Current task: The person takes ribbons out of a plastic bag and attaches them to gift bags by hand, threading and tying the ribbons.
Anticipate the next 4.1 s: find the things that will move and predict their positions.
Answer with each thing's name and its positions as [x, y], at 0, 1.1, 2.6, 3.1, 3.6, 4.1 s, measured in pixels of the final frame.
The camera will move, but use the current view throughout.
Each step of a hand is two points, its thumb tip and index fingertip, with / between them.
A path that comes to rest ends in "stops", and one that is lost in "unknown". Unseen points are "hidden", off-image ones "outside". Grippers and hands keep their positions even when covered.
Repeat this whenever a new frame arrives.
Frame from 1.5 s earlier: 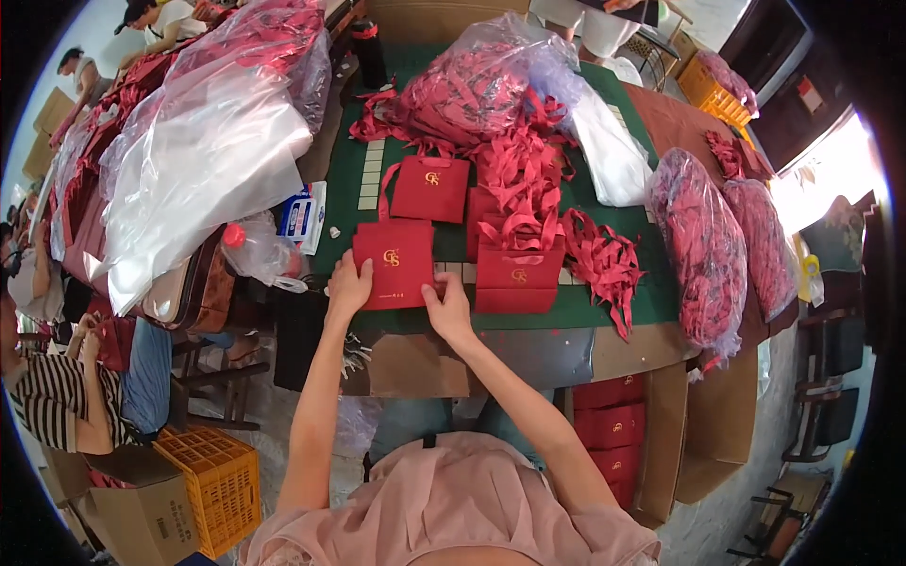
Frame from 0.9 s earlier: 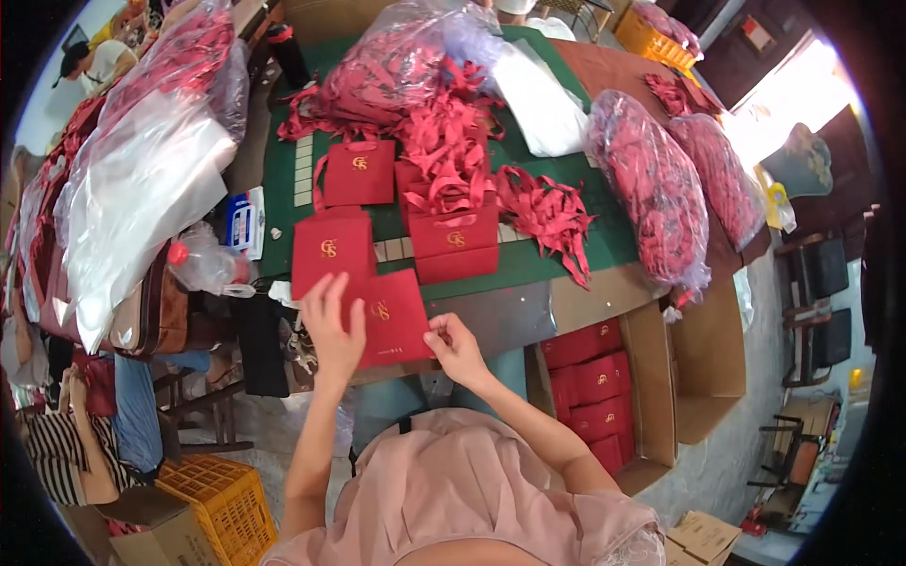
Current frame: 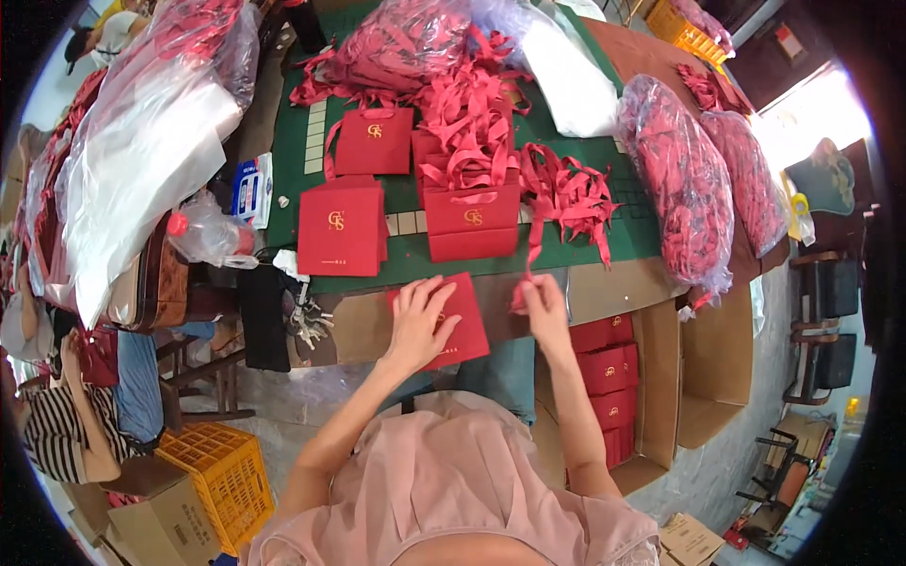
red ribbon: [535, 243] [523, 262] [509, 277] [496, 305] [491, 287] [493, 284]
left hand: [456, 319]/[452, 286] [446, 307]/[440, 283] [451, 306]/[452, 291] [460, 312]/[463, 306] [455, 304]/[447, 295] [444, 297]/[433, 287]
right hand: [528, 282]/[526, 287] [468, 308]/[473, 303] [461, 298]/[468, 295] [474, 304]/[473, 301] [511, 259]/[511, 258] [544, 234]/[551, 242]

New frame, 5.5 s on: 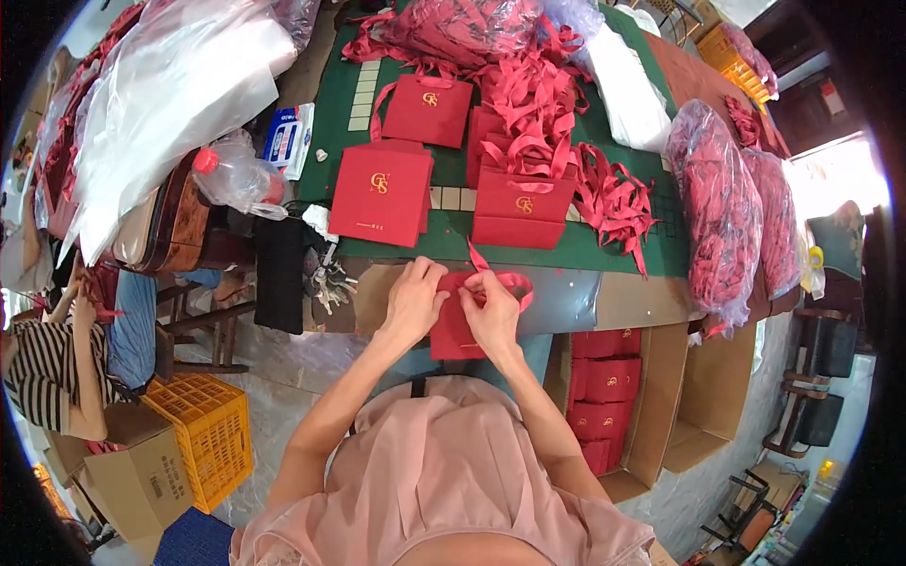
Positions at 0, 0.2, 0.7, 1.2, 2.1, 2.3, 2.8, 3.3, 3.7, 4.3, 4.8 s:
red paper gift bag with gold logo: [466, 316] [467, 318] [476, 315] [473, 322] [476, 330] [475, 330] [473, 332] [478, 336] [489, 311] [471, 303] [467, 314]
red ribbon: [521, 289] [522, 289] [521, 285] [524, 284] [495, 307] [489, 306] [489, 316] [494, 324] [514, 306] [536, 269] [499, 262]
left hand: [445, 294]/[443, 273] [445, 290]/[444, 276] [443, 287]/[445, 278] [454, 294]/[451, 285] [460, 291]/[454, 284] [465, 271]/[455, 265] [477, 270]/[472, 266] [483, 277]/[486, 278] [477, 314]/[468, 263] [461, 319]/[463, 297] [452, 341]/[480, 310]
right hand: [465, 289]/[471, 285] [461, 292]/[470, 289] [455, 292]/[466, 288] [476, 289]/[477, 281] [499, 258]/[510, 261] [485, 264]/[498, 267] [486, 267]/[488, 269] [489, 274]/[488, 272] [541, 253]/[535, 257] [566, 240]/[561, 240] [596, 244]/[602, 245]

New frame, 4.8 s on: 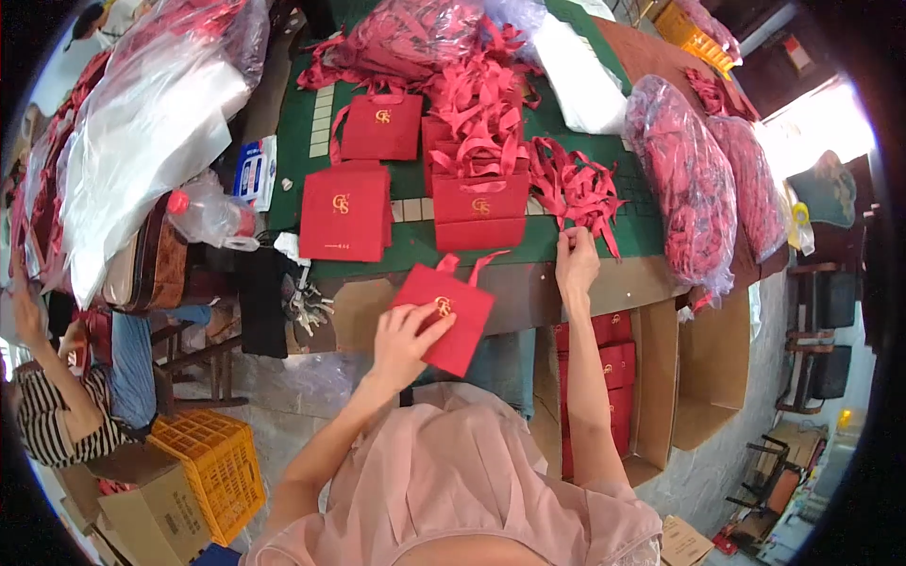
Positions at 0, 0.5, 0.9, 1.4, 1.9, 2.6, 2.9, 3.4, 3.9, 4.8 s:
red paper gift bag with gold logo: [442, 320] [451, 308] [457, 315] [455, 322] [457, 320] [437, 314] [449, 315] [452, 308] stops
red ribbon: [467, 265] [468, 260] [467, 259] [464, 266] [462, 266] [467, 266] [463, 260] [457, 250] [450, 257] [450, 259]
red ribbon: [562, 212] [520, 249] [517, 243] [531, 257] [528, 257] [531, 252] [496, 298] [487, 287] [484, 300] [509, 276]
left hand: [431, 348]/[452, 315] [456, 333]/[460, 294] [457, 305]/[460, 269] [457, 306]/[456, 284] [452, 303]/[459, 287] [463, 300]/[468, 299] [468, 303]/[464, 299] [459, 275]/[455, 264] [460, 330]/[461, 318] [434, 290]/[431, 269]
right hand: [564, 233]/[570, 234] [491, 317]/[497, 310] [505, 312]/[504, 299] [474, 298]/[481, 286] [466, 296]/[482, 287] [475, 292]/[476, 293] [502, 244]/[505, 246] [498, 305]/[504, 306] [509, 265]/[512, 271] [461, 291]/[465, 286]

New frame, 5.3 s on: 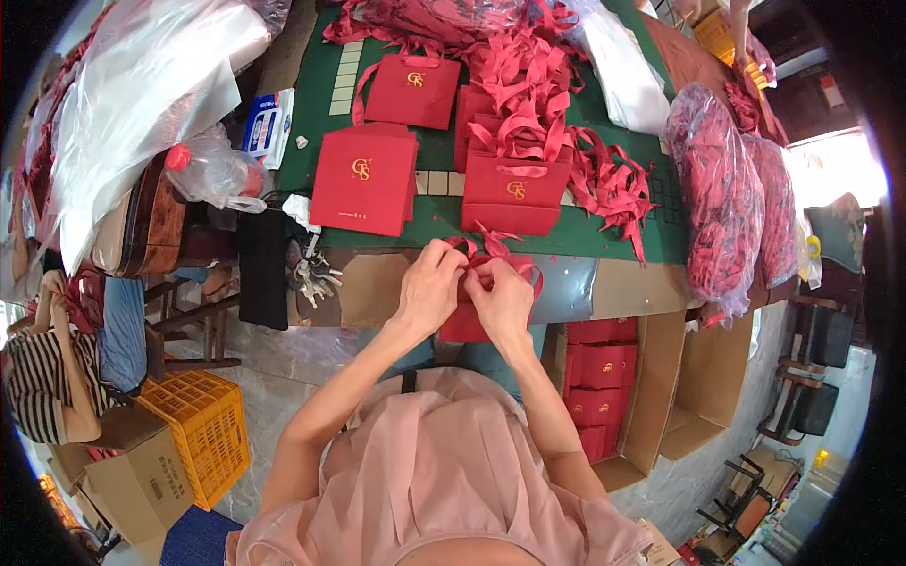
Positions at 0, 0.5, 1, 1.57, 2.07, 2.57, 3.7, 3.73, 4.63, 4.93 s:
red paper gift bag with gold logo: [471, 300] [471, 304] [471, 318] [472, 311] [466, 325] [467, 323] [471, 305] [464, 292] [397, 96] [400, 96]
red ribbon: [471, 243] [468, 249] [462, 258] [455, 257] hidden hidden [511, 232] [499, 214] [403, 48] [400, 51]
red ribbon: [531, 272] [530, 278] [498, 336] [491, 321] [476, 262] [481, 259] [515, 261] [505, 250] [397, 63] [400, 65]
left hand: [458, 272]/[461, 264] [456, 275]/[456, 270] [460, 283]/[462, 280] [452, 288]/[456, 282] [466, 265]/[464, 247] [471, 265]/[469, 257] [445, 307]/[435, 258] [437, 296]/[424, 244] [373, 102]/[357, 77] [368, 128]/[361, 101]
right hand: [473, 274]/[481, 274] [470, 278]/[480, 277] [474, 279]/[480, 282] [501, 238]/[497, 245] [477, 261]/[486, 261] [481, 258]/[481, 261] [552, 225]/[542, 225] [554, 228]/[545, 227] [526, 263]/[529, 256] [551, 254]/[553, 244]

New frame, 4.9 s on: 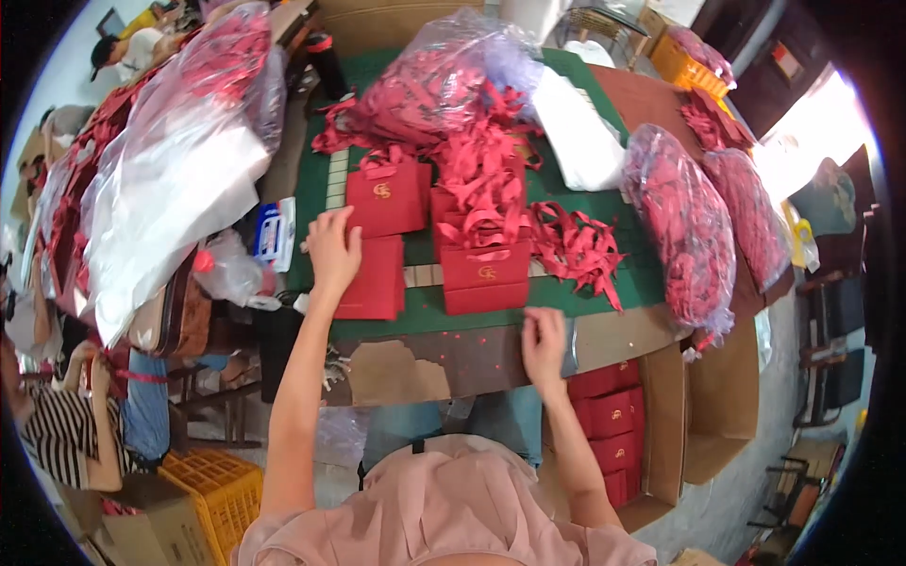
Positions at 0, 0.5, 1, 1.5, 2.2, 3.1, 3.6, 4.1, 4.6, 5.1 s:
red paper gift bag with gold logo: [361, 279] [359, 291] [409, 362] [449, 391] [455, 393] [455, 392] [443, 386] [452, 374] [452, 368] [464, 366]
red ribbon: hidden [533, 287] [535, 355] [542, 360] [539, 361] [542, 351] [514, 386] [504, 357] [500, 372] [484, 365]
left hand: [357, 232]/[348, 209] [377, 294]/[358, 245] [418, 338]/[403, 323] [454, 367]/[440, 351] [457, 369]/[458, 359] [467, 373]/[465, 365] [472, 376]/[474, 376] [464, 352]/[460, 348] [482, 357]/[469, 340] [452, 385]/[450, 381]
right hand: [531, 321]/[531, 312] [543, 306]/[545, 299] [499, 374]/[506, 371] [478, 337]/[487, 335] [472, 369]/[479, 369] [484, 361]/[489, 359] [485, 367]/[486, 363] [512, 333]/[512, 330] [492, 351]/[494, 356] [515, 338]/[523, 337]

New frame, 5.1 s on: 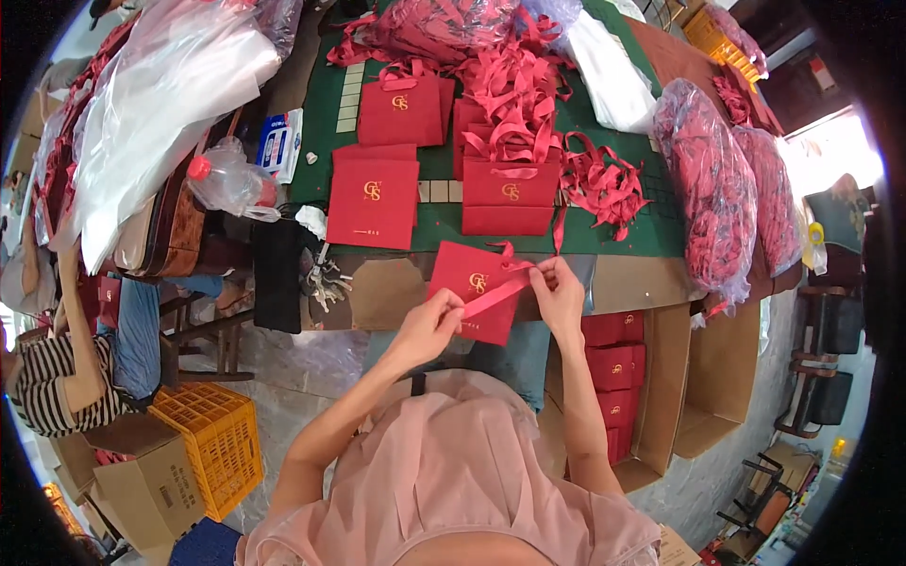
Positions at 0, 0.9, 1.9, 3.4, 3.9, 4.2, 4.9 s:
red paper gift bag with gold logo: [476, 293] [469, 295] [479, 314] [487, 318] [472, 315] [460, 321] [459, 328]
red ribbon: [497, 294] [522, 268] [523, 276] [505, 327] [496, 324] [478, 301] [479, 322]
left hand: [461, 312]/[459, 308] [448, 269]/[450, 243] [457, 299]/[463, 270] [471, 291]/[476, 277] [456, 282]/[468, 270] [453, 268]/[450, 259] [469, 263]/[465, 262]
right hand: [532, 270]/[540, 270] [478, 285]/[484, 281] [475, 289]/[484, 289] [492, 276]/[490, 275] [475, 265]/[472, 271] [513, 244]/[520, 251] [486, 256]/[486, 253]

